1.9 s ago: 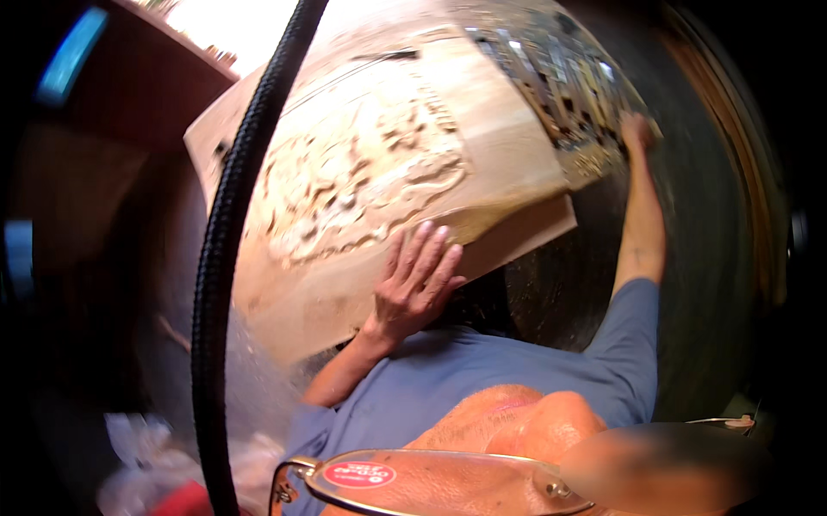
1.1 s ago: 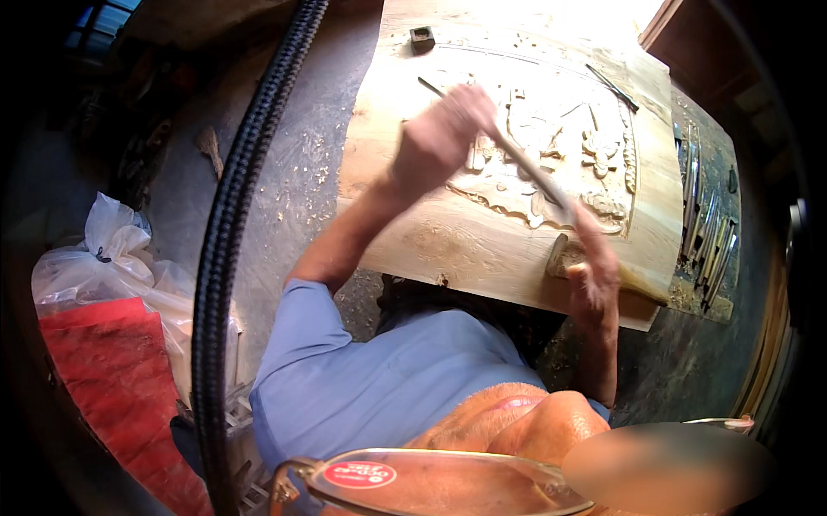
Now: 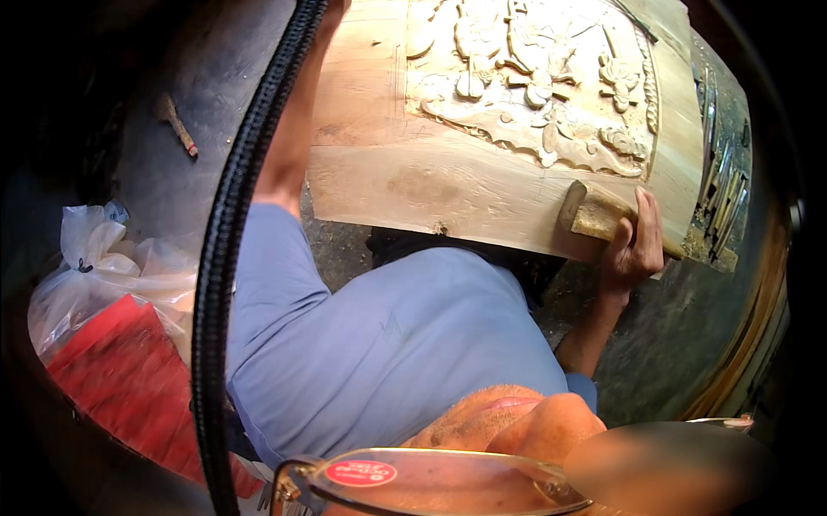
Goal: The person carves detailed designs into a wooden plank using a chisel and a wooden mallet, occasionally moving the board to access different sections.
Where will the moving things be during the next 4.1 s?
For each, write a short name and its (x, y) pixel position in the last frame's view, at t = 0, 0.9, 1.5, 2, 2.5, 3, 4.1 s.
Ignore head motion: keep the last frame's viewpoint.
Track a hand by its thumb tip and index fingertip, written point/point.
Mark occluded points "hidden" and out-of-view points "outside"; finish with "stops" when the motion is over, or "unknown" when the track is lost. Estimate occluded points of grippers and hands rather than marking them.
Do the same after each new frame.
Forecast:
wooden-handled carving chisel: hidden (349, 139) (355, 139) (459, 108) (529, 99) (513, 104) (377, 159)
wooden mallet: (615, 223) (601, 221) (599, 219) (655, 197) (773, 367) (682, 126) (614, 197)
left hand: outside (419, 121)/(402, 103) (426, 121)/(405, 103) (485, 107)/(480, 98) (515, 109)/(501, 96) (498, 106)/(486, 104) (441, 139)/(410, 122)
right hand: (627, 216)/(641, 188) (576, 221)/(629, 199) (576, 221)/(628, 202) (656, 218)/(645, 195) unknown

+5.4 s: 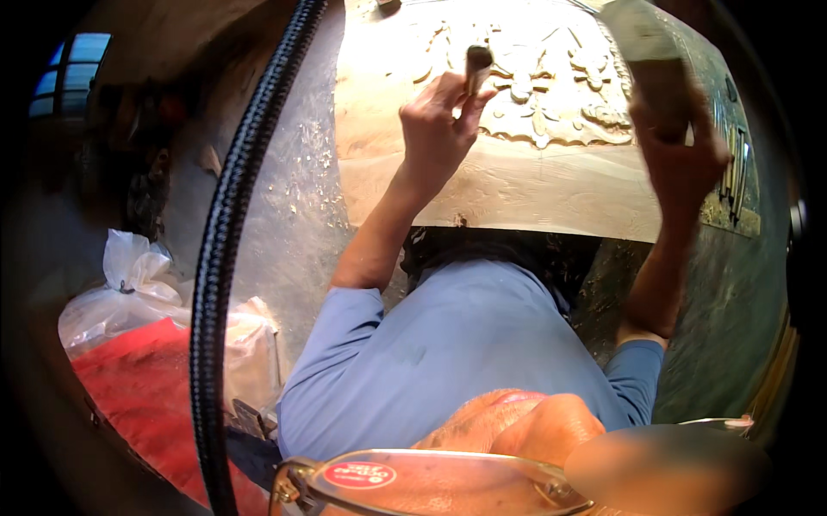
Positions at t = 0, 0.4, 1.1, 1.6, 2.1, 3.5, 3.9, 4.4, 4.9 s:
wooden-handled carving chisel: (476, 71) (516, 72) (531, 167) (542, 165) (535, 169) (529, 125) (529, 126) (566, 184) (566, 129)
wooden mallet: (656, 77) (595, 36) (616, 169) (618, 162) (625, 160) (706, 230) (724, 246) (638, 197) (638, 200)
left hand: (492, 91)/(473, 86) (508, 90)/(495, 81) (542, 184)/(535, 159) (554, 199)/(543, 153) (544, 187)/(522, 156) (535, 138)/(510, 114) (534, 136)/(508, 119) (574, 224)/(565, 172) (584, 153)/(565, 118)
right hand: (645, 94)/(678, 62) (652, 48)/(655, 1) (610, 166)/(609, 149) (604, 168)/(606, 151) (607, 170)/(612, 155) (677, 155)/(780, 185) (677, 167)/(729, 153) (634, 184)/(634, 177) (627, 194)/(632, 182)

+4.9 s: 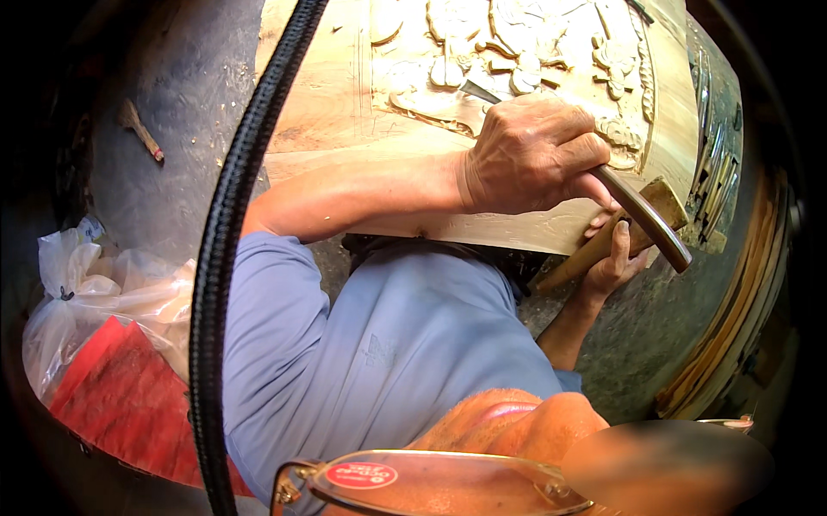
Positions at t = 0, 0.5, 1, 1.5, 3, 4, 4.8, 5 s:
wooden-handled carving chisel: (597, 170) (604, 140) (603, 92) (586, 194) (608, 102) (606, 134) (613, 89) (612, 63)
wooden mallet: (631, 230) (638, 216) (770, 166) (746, 283) (662, 201) (709, 215) (713, 191) (764, 188)
left hand: (610, 210)/(598, 154) (621, 176)/(604, 127) (625, 124)/(594, 92) (588, 228)/(590, 180) (620, 125)/(612, 90) (613, 154)/(611, 118) (625, 112)/(610, 82) (629, 90)/(606, 65)
right hand: (622, 222)/(628, 206) (619, 213)/(631, 198) (741, 173)/(780, 196) (731, 228)/(763, 237) (642, 193)/(648, 179) (688, 190)/(710, 171) (687, 170)/(699, 160) (759, 152)/(768, 147)

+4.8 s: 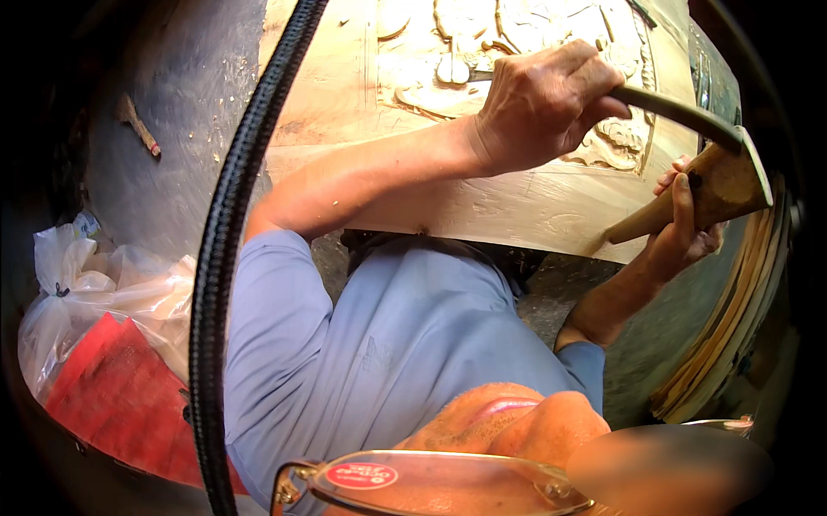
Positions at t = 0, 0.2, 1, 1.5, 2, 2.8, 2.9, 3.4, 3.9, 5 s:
wooden-handled carving chisel: (615, 93) (614, 68) (585, 24) (571, 216) (584, 176) (595, 173) (595, 169) (602, 169) (614, 149) (622, 114)
wooden mallet: (708, 191) (758, 188) (703, 198) (671, 204) (641, 185) (649, 190) (650, 189) (652, 191) (655, 188) (755, 307)
left hand: (626, 115)/(612, 86) (630, 95)/(609, 70) (598, 41)/(578, 32) (577, 258)/(565, 208) (597, 220)/(576, 159) (614, 216)/(584, 160) (614, 213)/(585, 156) (622, 211)/(593, 157) (636, 196)/(596, 143) (649, 167)/(598, 114)
right hand: (683, 171)/(695, 161) (753, 154)/(763, 149) unknown

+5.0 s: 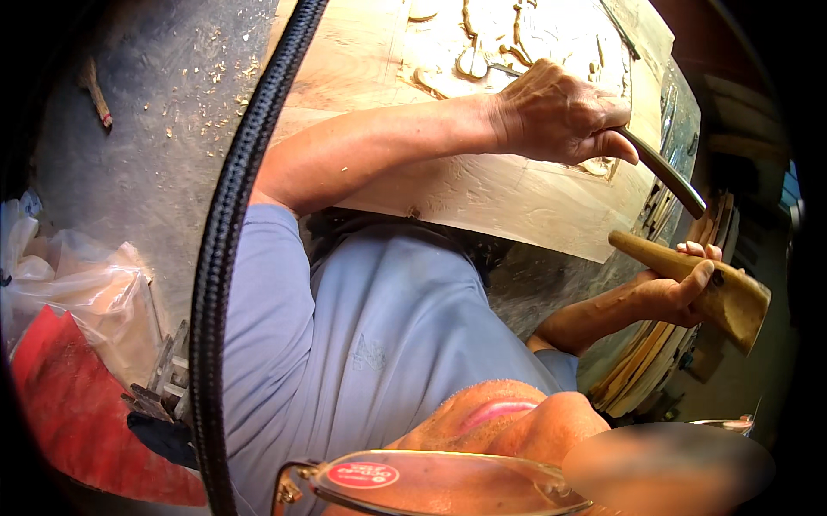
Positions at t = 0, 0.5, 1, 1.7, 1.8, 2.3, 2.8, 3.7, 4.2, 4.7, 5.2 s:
wooden-handled carving chisel: (614, 129) (626, 100) (592, 168) (606, 176) (602, 176) (608, 137) (618, 112) (629, 101) (633, 80) (629, 67) (615, 151)
wooden mallet: (708, 285) (738, 192) (683, 294) (616, 222) (616, 217) (610, 220) (607, 220) (610, 221) (645, 198) (660, 196) (674, 194)
left hand: (631, 171)/(592, 126) (640, 129)/(595, 99) (595, 195)/(573, 157) (614, 210)/(605, 165) (608, 208)/(600, 164) (613, 158)/(619, 131) (625, 129)/(622, 108) (634, 118)/(631, 99) (639, 99)/(633, 85) (642, 86)/(629, 74) (617, 166)/(622, 143)
right hand: (711, 260)/(720, 254) (730, 217)/(754, 228) (673, 261)/(697, 262) (609, 220)/(618, 197) (605, 216)/(612, 193) (607, 218)/(613, 194) (604, 217)/(611, 194) (606, 216)/(614, 194) (626, 200)/(634, 191) unknown

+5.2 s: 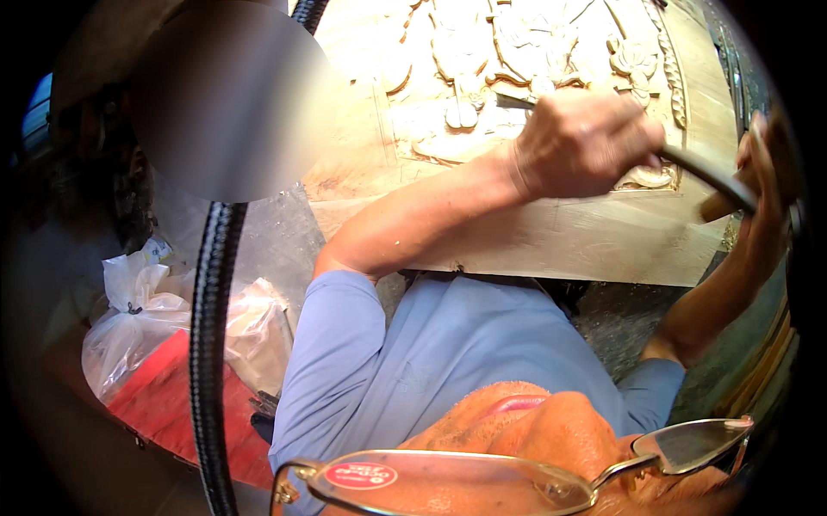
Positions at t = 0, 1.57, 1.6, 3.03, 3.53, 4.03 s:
wooden-handled carving chisel: (646, 146) (615, 77) (614, 76) (619, 64) (604, 45) (591, 41)
wooden mallet: (749, 181) (691, 185) (693, 186) (691, 168) hidden hidden
left hand: (657, 166)/(650, 131) (631, 94)/(614, 67) (631, 92)/(614, 65) (636, 82)/(620, 61) (625, 63)/(606, 47) (616, 64)/(602, 47)

